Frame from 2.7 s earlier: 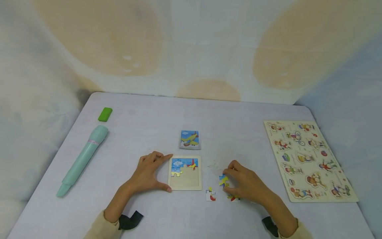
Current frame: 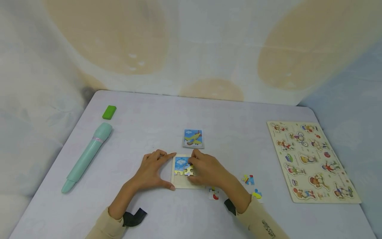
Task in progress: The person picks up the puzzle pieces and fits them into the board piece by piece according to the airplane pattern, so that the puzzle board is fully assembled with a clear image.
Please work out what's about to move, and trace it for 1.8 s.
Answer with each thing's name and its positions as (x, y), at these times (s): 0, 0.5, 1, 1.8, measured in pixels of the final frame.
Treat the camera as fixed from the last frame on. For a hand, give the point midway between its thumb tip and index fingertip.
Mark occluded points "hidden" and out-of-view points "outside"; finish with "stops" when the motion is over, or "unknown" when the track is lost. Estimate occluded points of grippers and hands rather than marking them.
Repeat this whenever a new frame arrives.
right hand: (189, 170) (188, 170) (187, 178) (190, 175)

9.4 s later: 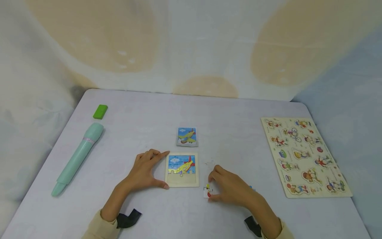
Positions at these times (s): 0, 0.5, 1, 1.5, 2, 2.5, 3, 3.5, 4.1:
white puzzle piece with red airplane nose: (208, 192) (209, 191) (208, 191) (208, 191) (207, 191) (196, 186) (184, 180) (175, 178) (173, 177)
right hand: (210, 192) (209, 194) (208, 193) (207, 193) (207, 191) (196, 186) (184, 179) (175, 178) (172, 178)

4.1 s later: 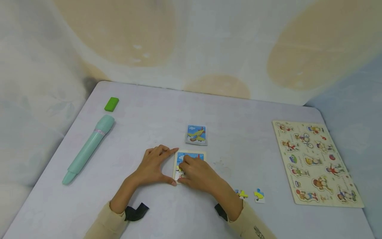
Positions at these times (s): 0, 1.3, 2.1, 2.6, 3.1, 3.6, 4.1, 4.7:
yellow and red airplane engine puzzle piece: (242, 195) (242, 195) (242, 195) (242, 195) (241, 196) (242, 197) (233, 192) (210, 180)
right hand: (180, 176) (179, 186) (215, 186) (233, 194) (241, 198) (241, 200) (233, 194) (212, 182)

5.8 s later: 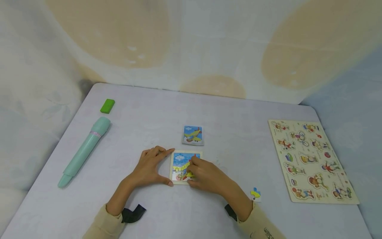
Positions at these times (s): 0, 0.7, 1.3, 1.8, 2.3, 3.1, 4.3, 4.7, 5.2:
yellow wingtip puzzle piece with blue tab: (256, 195) (256, 195) (256, 195) (256, 195) (257, 196) (250, 195) (206, 178) (195, 175) (195, 175)
right hand: (189, 177) (189, 188) (210, 186) (252, 194) (255, 197) (248, 195) (206, 180) (196, 178) (194, 176)

